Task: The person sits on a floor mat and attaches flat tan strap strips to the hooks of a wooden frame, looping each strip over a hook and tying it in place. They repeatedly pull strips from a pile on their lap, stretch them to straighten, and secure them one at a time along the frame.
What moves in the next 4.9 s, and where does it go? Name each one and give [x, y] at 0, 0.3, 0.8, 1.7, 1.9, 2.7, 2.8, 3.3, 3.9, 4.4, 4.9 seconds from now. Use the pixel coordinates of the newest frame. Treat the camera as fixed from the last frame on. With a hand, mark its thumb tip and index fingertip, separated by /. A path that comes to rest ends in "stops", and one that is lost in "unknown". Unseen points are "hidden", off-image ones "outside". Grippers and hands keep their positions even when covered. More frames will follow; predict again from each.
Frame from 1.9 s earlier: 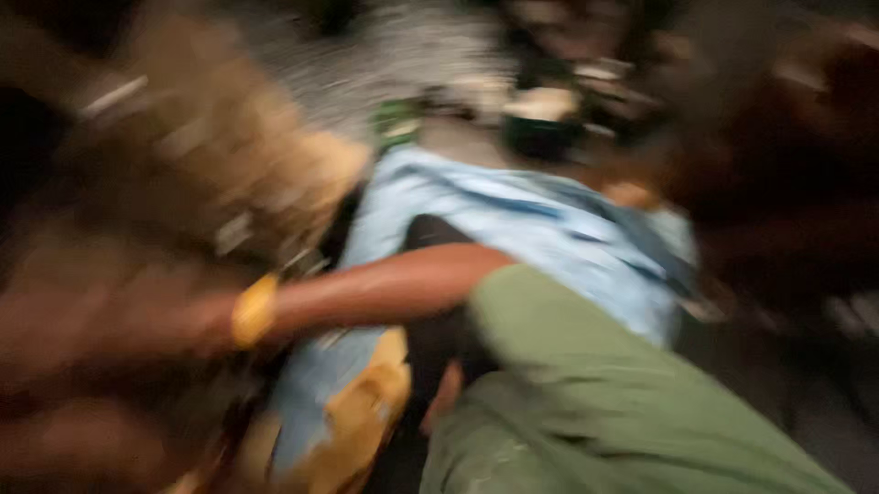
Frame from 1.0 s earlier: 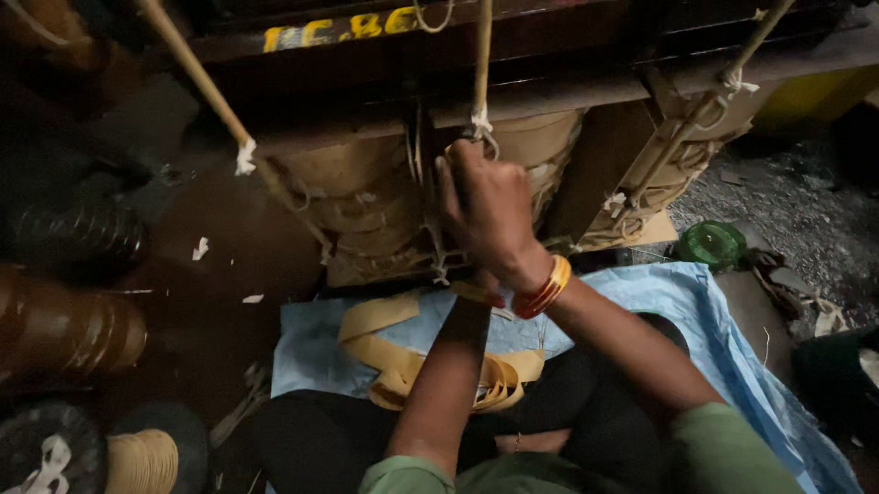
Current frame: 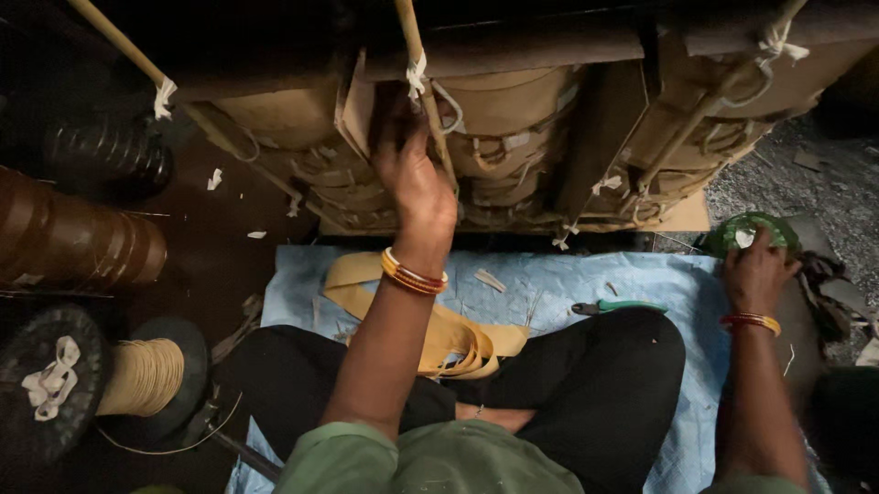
tan paper strip (short): [354, 104] [353, 99] [362, 89] hidden hidden hidden hidden hidden [439, 88] [446, 91] [424, 107]
left hand: [425, 118]/[410, 98] [432, 113]/[429, 94] [443, 102]/[428, 86] [440, 90]/[462, 102] [435, 93]/[464, 107] [434, 69]/[463, 103] [431, 65]/[458, 106] [448, 65]/[488, 88] [420, 83]/[441, 74] [432, 73]/[467, 96] [431, 133]/[408, 104]
right hand: [725, 234]/[761, 208] [722, 236]/[756, 208] [757, 241]/[801, 214] [524, 159]/[531, 131] [473, 149]/[450, 136] [454, 129]/[422, 118] [477, 124]/[443, 128] [455, 117]/[430, 119] [479, 128]/[452, 141] [462, 127]/[439, 131] [450, 135]/[426, 137]

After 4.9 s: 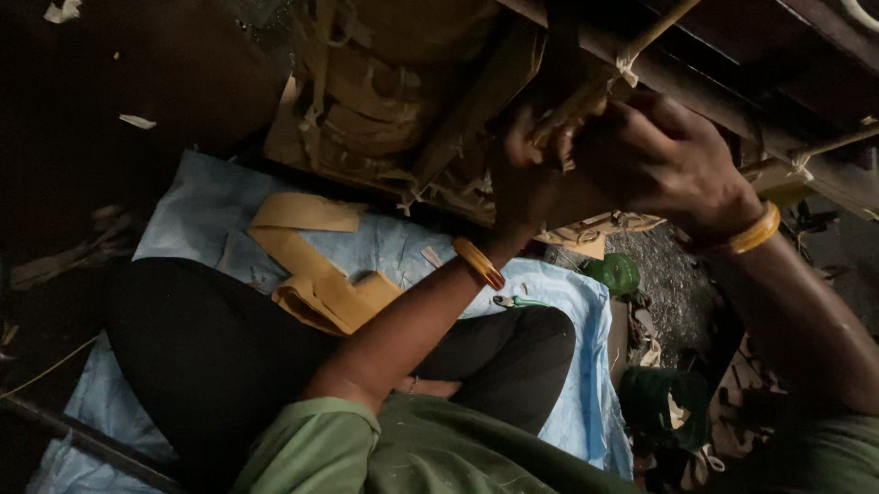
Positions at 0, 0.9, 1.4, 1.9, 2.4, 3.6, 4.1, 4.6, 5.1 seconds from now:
tan paper strip (short): [577, 110] [578, 135] hidden hidden hidden hidden hidden hidden hidden
pile of tan paper strips: [327, 281] [327, 281] [327, 281] [327, 281] [327, 281] [327, 281] [327, 281] [327, 281] [355, 339]
left hand: [560, 131]/[543, 95] [550, 103]/[539, 96] [558, 109]/[545, 98] [566, 111]/[555, 83] [565, 105]/[562, 73] [560, 125]/[565, 105] [549, 181]/[534, 133] [343, 264]/[355, 240] [405, 329]/[408, 312]
right hand: [597, 144]/[585, 139] [595, 152]/[623, 126] [576, 170]/[603, 139] [590, 177]/[620, 145] [614, 119]/[661, 114] [598, 157]/[587, 117] [546, 201]/[513, 178] [460, 319]/[438, 294] [412, 328]/[417, 320]

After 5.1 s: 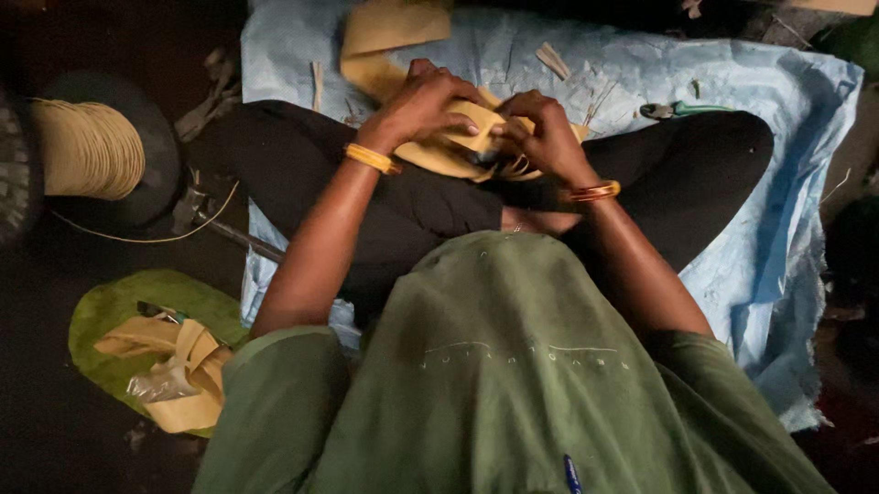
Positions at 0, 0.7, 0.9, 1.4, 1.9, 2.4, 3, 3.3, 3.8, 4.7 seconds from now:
tan paper strip (long): [474, 123] [591, 92] [650, 110] [698, 138] [708, 163] [745, 183] [753, 175] [752, 176] [728, 185] [636, 133]
pile of tan paper strips: [439, 148] [484, 137] [484, 137] [484, 137] [500, 133] [482, 108] stops
left hand: [481, 127]/[486, 105] [531, 21]/[532, 6] [570, 65]/[571, 44] [618, 87]/[594, 82] [573, 92]/[567, 43] [704, 161]/[716, 139] [707, 122]/[733, 118] [708, 134]/[729, 130] [674, 143]/[685, 144] [553, 167]/[562, 147]
right hand: [481, 121]/[490, 110] [674, 143]/[674, 136] [759, 144]/[760, 126] [821, 151]/[812, 144] [810, 207]/[802, 197] [821, 203]/[814, 195] [810, 221]/[813, 216] [805, 225]/[811, 222] [793, 213]/[800, 200] outside

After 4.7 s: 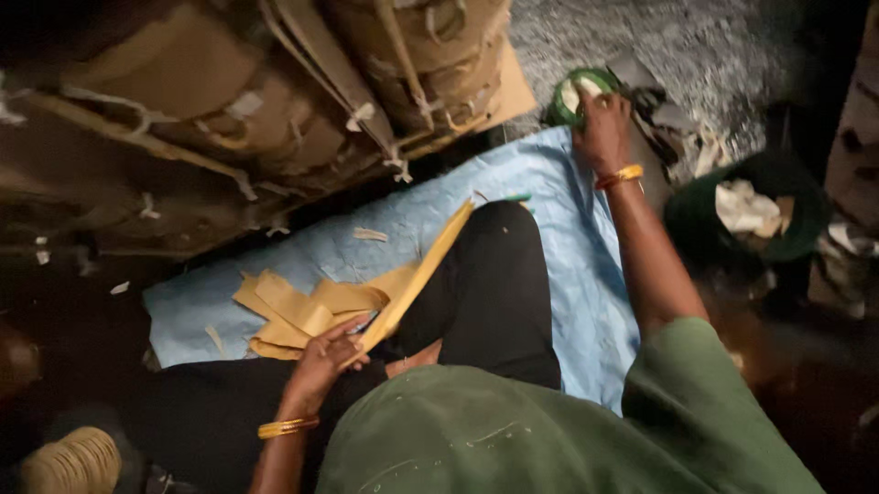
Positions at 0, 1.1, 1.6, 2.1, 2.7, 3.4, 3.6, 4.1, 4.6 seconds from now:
tan paper strip (long): [419, 279] [389, 278] [430, 283] [454, 211] [476, 129] [503, 77] [516, 87] [659, 39] outside
left hand: [357, 343]/[365, 321] [391, 244]/[394, 219] [440, 187]/[458, 168] [455, 121]/[430, 72] [406, 18]/outside outside outside [413, 16]/[406, 4] [422, 9]/outside
right hand: [572, 108]/[572, 59] [558, 155]/[553, 100] [504, 199]/[462, 178] [470, 117]/[464, 107] outside [422, 3]/outside [426, 9]/outside [468, 8]/outside outside

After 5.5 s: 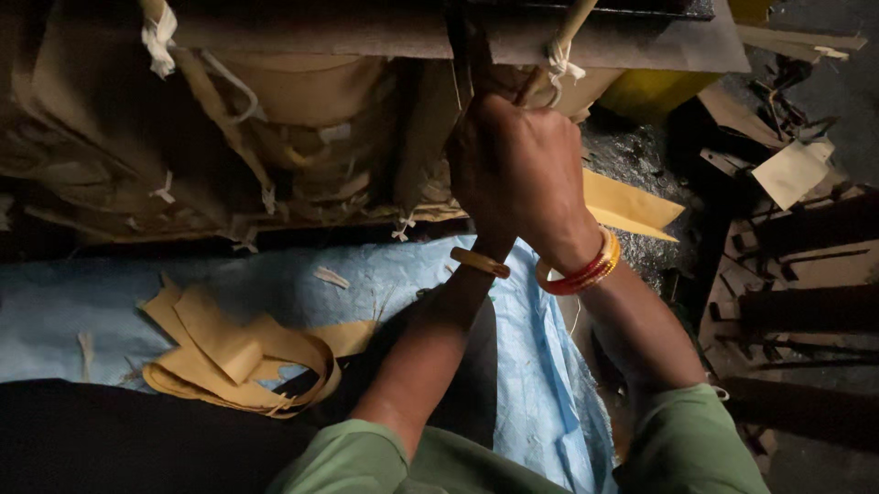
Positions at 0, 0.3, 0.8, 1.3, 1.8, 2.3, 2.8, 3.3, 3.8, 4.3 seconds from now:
tan paper strip (long): [621, 206] [543, 212] [431, 222] [479, 201] [539, 88] [587, 145] [533, 138] [486, 195] [468, 196] [466, 198]
left hand: [479, 148]/[479, 124] [504, 145]/[485, 128] [487, 138]/[482, 126] [507, 136]/[487, 124] [546, 112]/[533, 91] [555, 96]/[541, 67] [540, 117]/[540, 94] [527, 118]/[525, 103] [517, 105]/[531, 94] [513, 116]/[513, 102]
right hand: [463, 133]/[485, 134] [471, 126]/[479, 133] [561, 123]/[541, 117] [542, 140]/[540, 102] [568, 100]/[622, 53] [578, 192]/[609, 169] [506, 166]/[530, 186] [619, 129]/[599, 129] [563, 96]/[569, 93] [529, 126]/[549, 95]

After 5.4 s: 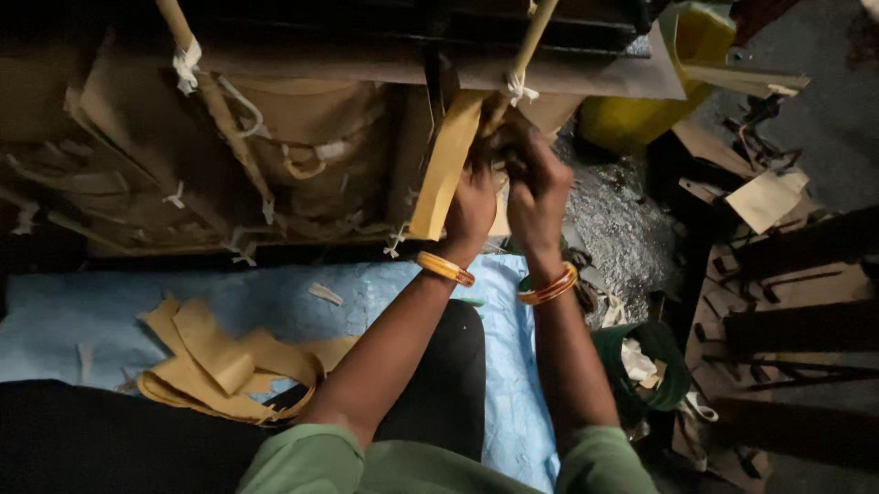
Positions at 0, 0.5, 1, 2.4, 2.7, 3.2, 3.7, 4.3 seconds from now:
tan paper strip (long): [446, 165] [433, 171] [534, 154] [458, 213] [430, 182] [453, 95] [451, 94] [464, 102]
left hand: [486, 154]/[476, 146] [483, 160]/[462, 123] [486, 145]/[474, 124] [479, 163]/[479, 145] [474, 146]/[464, 126] [486, 137]/[475, 121] [493, 148]/[469, 123] [502, 142]/[488, 123]
right hand: [521, 171]/[509, 118] [505, 157]/[514, 126] [536, 177]/[555, 142] [492, 121]/[499, 116] [500, 132]/[500, 118] [507, 150]/[514, 123] [499, 136]/[524, 113] [502, 146]/[523, 115]

